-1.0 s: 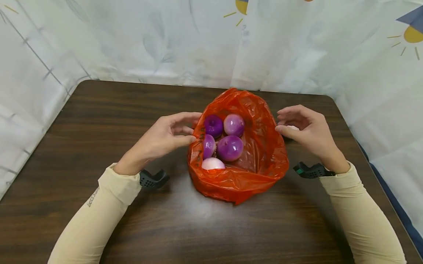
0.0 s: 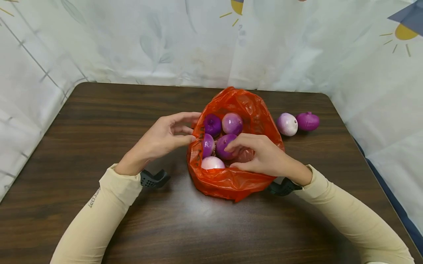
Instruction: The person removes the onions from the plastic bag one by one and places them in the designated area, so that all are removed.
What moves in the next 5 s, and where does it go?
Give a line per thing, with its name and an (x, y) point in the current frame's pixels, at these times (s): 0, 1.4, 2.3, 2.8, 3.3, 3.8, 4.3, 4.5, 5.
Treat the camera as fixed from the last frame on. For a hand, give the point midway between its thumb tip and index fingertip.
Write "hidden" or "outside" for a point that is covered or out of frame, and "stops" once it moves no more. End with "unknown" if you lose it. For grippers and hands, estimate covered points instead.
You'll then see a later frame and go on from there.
large pale white-purple onion: (212, 164) (212, 164) (214, 170) (213, 171) (215, 172) (218, 165) (226, 154) (233, 149) (242, 141)
right hand: (223, 161) (209, 167) (207, 172) (206, 174) (207, 174) (211, 169) (222, 157) (228, 151) (237, 145)

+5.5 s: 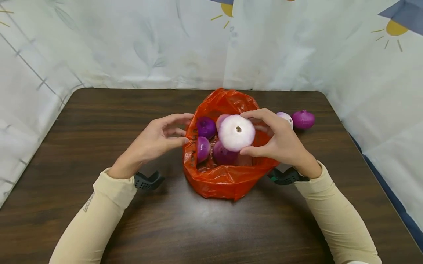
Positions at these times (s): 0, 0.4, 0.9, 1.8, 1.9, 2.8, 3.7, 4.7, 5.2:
large pale white-purple onion: (237, 133) (256, 122) (273, 120) (292, 119) (293, 119) (295, 129) (294, 140) (290, 139) (290, 139)
right hand: (236, 136) (256, 123) (273, 121) (294, 118) (295, 119) (296, 129) (294, 139) stops

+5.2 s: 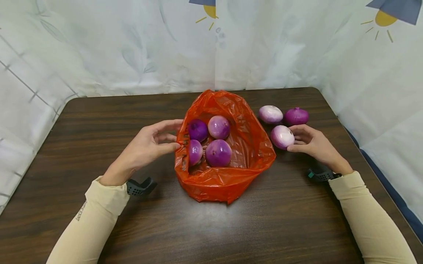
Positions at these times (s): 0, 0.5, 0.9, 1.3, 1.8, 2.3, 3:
right hand: (285, 139) (288, 137) (293, 134) (291, 125) (278, 116) (258, 110) (228, 110)

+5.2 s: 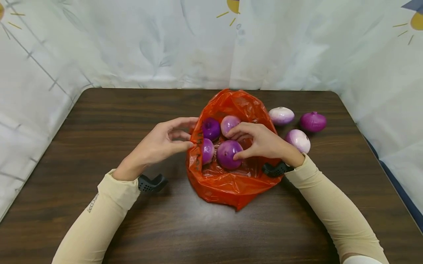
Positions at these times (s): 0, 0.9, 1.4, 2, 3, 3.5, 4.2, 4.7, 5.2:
large glossy purple onion: (229, 155) (231, 157) (230, 157) (231, 155) (233, 148) (237, 141) (257, 128) (278, 122) (292, 122)
right hand: (225, 148) (225, 155) (225, 157) (227, 152) (230, 146) (234, 138) (257, 124) (280, 118) (296, 117)

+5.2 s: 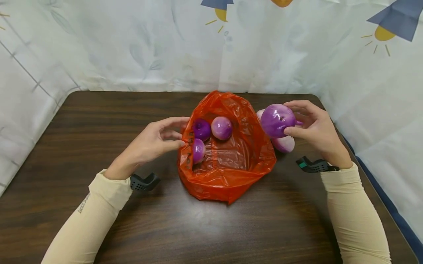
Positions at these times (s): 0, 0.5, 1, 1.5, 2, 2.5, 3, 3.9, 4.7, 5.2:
large glossy purple onion: (278, 121) (291, 118) (305, 114) (307, 117) (309, 125) (311, 131) (312, 136) (310, 141) (310, 144) (308, 144)
right hand: (281, 116) (294, 114) (305, 113) (309, 115) (310, 124) (312, 130) (313, 135) (310, 138) (309, 139) (318, 132)

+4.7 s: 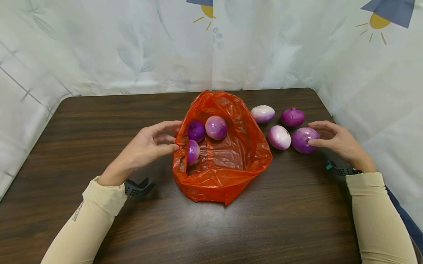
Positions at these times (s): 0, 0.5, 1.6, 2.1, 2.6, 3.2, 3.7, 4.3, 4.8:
right hand: (306, 134) (315, 127) (307, 122) (291, 117) (271, 117) (242, 114) (222, 114) (203, 128) (192, 140)

